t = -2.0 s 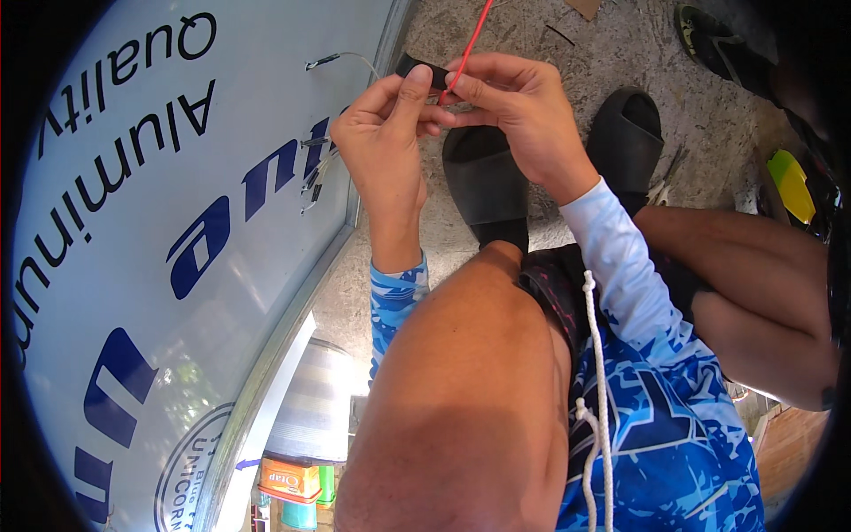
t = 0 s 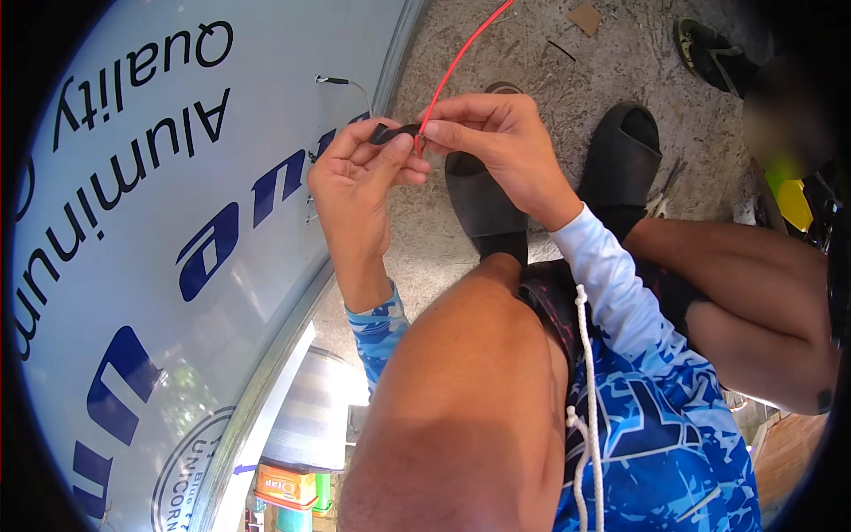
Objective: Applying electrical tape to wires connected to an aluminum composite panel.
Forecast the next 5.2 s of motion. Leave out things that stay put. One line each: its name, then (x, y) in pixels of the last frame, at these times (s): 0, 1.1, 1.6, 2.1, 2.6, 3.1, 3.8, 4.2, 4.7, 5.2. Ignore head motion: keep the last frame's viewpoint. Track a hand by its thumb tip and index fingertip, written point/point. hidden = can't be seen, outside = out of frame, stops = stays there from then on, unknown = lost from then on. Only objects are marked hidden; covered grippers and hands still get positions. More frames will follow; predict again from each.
black electrical tape strip: (396, 133) (406, 125) (413, 127) (403, 132) (406, 135) (392, 147) (391, 151) (394, 152) (400, 145) (408, 149)
red wire: (423, 128) (436, 126) (441, 128) (431, 129) (435, 132) (423, 140) (408, 149) (404, 161) (410, 154) (409, 153)
left hand: (404, 137)/(394, 121) (415, 125)/(408, 117) (414, 130)/(407, 120) (410, 133)/(402, 121) (410, 135)/(404, 122) (400, 148)/(392, 132) (413, 181)/(312, 116) (404, 181)/(304, 129) (410, 173)/(333, 125) (409, 170)/(336, 116)
right hand: (430, 130)/(420, 122) (455, 119)/(433, 124) (451, 133)/(436, 126) (441, 137)/(431, 126) (441, 144)/(433, 133) (430, 151)/(422, 142) (415, 156)/(407, 156) (415, 171)/(406, 157) (423, 167)/(403, 156) (429, 169)/(404, 151)

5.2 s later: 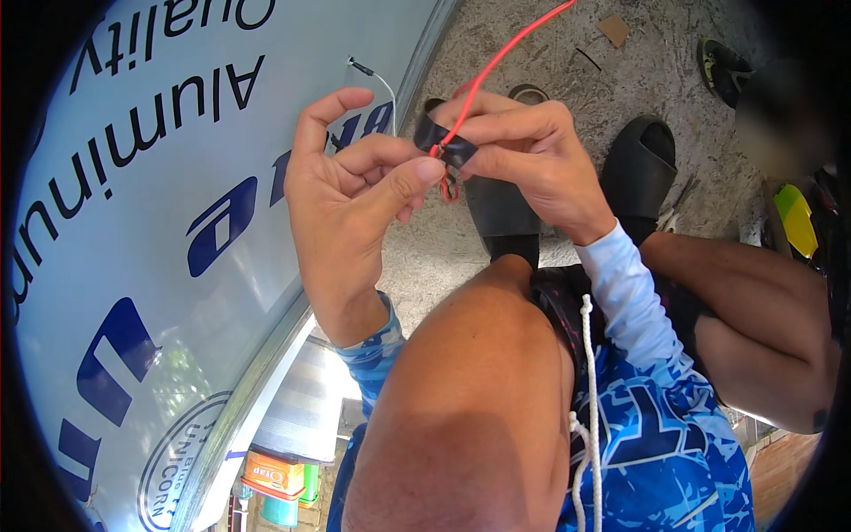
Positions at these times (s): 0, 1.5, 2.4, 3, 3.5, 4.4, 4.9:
black electrical tape strip: (440, 140) (404, 103) (376, 108) (367, 111) (375, 110) (454, 156) (478, 133)
red wire: (441, 144) (456, 97) (436, 102) (429, 105) (438, 106) (462, 75) (479, 65)
left hand: (442, 160)/(369, 99) (391, 121)/(331, 85) (372, 124)/(280, 96) (365, 129)/(253, 103) (368, 124)/(255, 98) (444, 158)/(431, 98) (490, 205)/(434, 149)
right hand: (460, 161)/(436, 141) (448, 109)/(432, 112) (430, 111)/(419, 118) (409, 140)/(403, 135) (435, 124)/(422, 115) (454, 113)/(435, 109) (467, 82)/(444, 74)

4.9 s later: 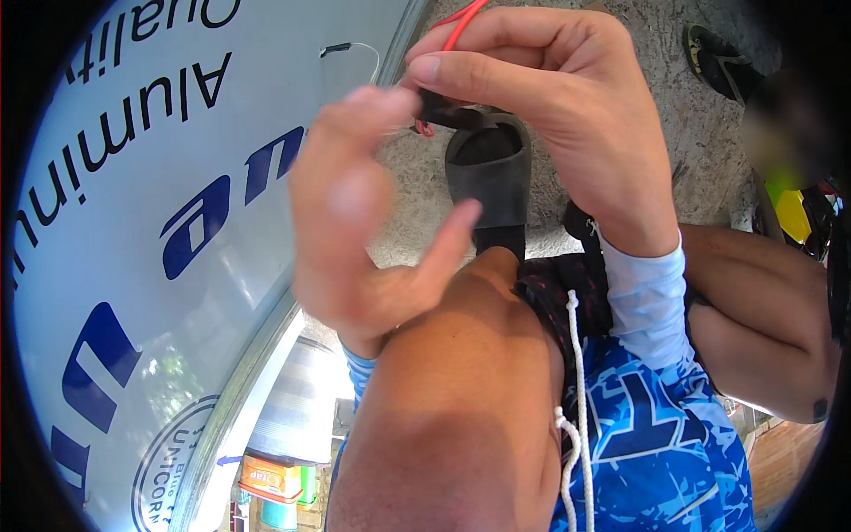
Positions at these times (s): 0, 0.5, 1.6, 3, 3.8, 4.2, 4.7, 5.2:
black electrical tape strip: (448, 113) (442, 122) hidden (396, 71) (383, 88) (353, 81) (356, 90) (350, 89)
red wire: (448, 45) (422, 69) (454, 89) (434, 66) (430, 86) (386, 66) (395, 86) (403, 80)
left hand: (466, 190)/(392, 122) (397, 120)/(388, 106) (398, 98)/(423, 78) (349, 55)/(364, 47) (332, 61)/(348, 66) (317, 60)/(324, 61) (320, 65)/(324, 70) (308, 68)/(312, 73)
right hand: (435, 61)/(413, 57) (408, 86)/(413, 48) (462, 104)/(436, 73) (405, 92)/(414, 36) (420, 102)/(418, 46) (375, 102)/(386, 87) (389, 104)/(391, 97) (396, 99)/(391, 91)

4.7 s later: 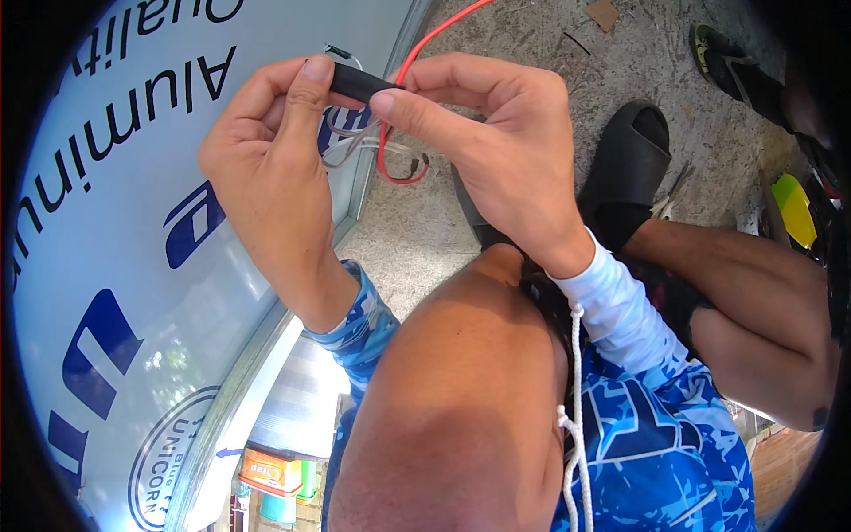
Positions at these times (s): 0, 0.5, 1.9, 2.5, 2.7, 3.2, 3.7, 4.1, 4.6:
black electrical tape strip: (359, 84) (353, 82) (355, 76) (362, 71) (383, 74) (346, 78) (318, 88) (324, 84) (330, 97)
red wire: (399, 80) (406, 74) (409, 63) (405, 56) (415, 59) (392, 55) (386, 65) (377, 51) (370, 54)
left hand: (323, 58)/(327, 64) (309, 62)/(314, 66) (299, 47)/(309, 53) (312, 40)/(326, 45) (338, 40)/(349, 39) (273, 51)/(290, 56) (231, 74)/(257, 77) (250, 90)/(261, 76) (255, 91)/(280, 83)
right hand: (392, 98)/(395, 91) (399, 93)/(395, 85) (401, 86)/(392, 87) (394, 85)/(389, 82) (399, 90)/(393, 77) (394, 80)/(381, 72) (389, 89)/(371, 81) (384, 72)/(366, 63) (363, 79)/(348, 62)

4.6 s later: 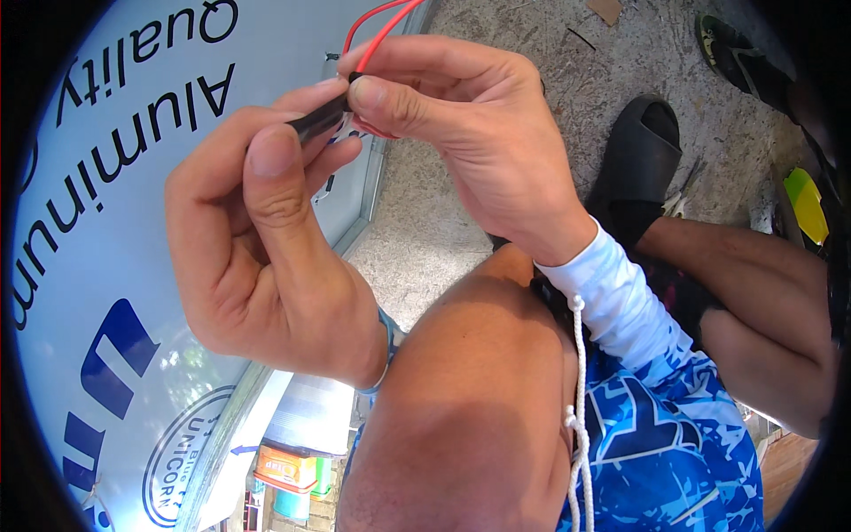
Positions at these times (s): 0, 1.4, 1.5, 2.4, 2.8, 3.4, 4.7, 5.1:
black electrical tape strip: (320, 117) (387, 120) (401, 124) (368, 90) (354, 90) (372, 97) (338, 113) (326, 121)
red wire: (359, 69) (346, 51) (349, 50) (351, 79) (347, 76) (364, 101) (395, 77) (365, 85)
left hand: (245, 121)/(271, 109) (406, 139)/(354, 114) (400, 141)/(360, 113) (356, 116)/(335, 96) (347, 107)/(332, 84) (366, 132)/(351, 113) (289, 119)/(306, 104) (282, 125)/(281, 120)
right hand: (352, 95)/(339, 77) (382, 7)/(365, 40) (363, 45)/(362, 40) (383, 78)/(363, 43) (360, 84)/(354, 42) (374, 93)/(360, 34) (370, 106)/(360, 91) (352, 115)/(343, 97)

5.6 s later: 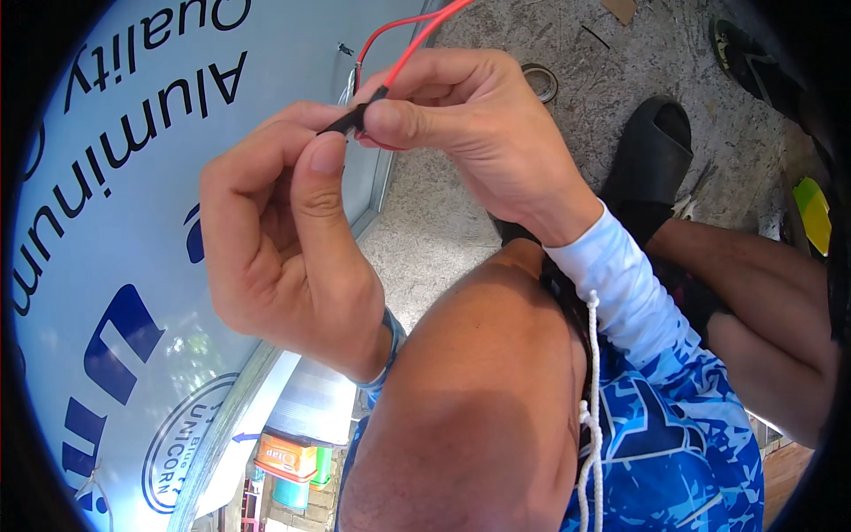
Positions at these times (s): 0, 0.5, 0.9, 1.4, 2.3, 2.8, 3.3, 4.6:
black electrical tape strip: (351, 118) (344, 121) (351, 93) (367, 57) (364, 84) (377, 62) (357, 59) (384, 21)
red wire: (387, 84) (356, 76) (362, 54) (363, 25) (354, 66) (374, 41) (377, 13) (372, 12)
left hand: (318, 116)/(313, 124) (318, 132)/(312, 138) (332, 114)/(324, 118) (424, 93)/(417, 86) (391, 92)/(370, 82) (387, 80)/(380, 64) (368, 68)/(353, 62) (367, 50)/(364, 41)
right hand: (365, 120)/(354, 101) (375, 106)/(359, 87) (363, 90)/(352, 73) (375, 63)/(377, 58) (377, 62)/(364, 20) (387, 94)/(395, 67) (359, 28)/(334, 76) (376, 21)/(366, 30)

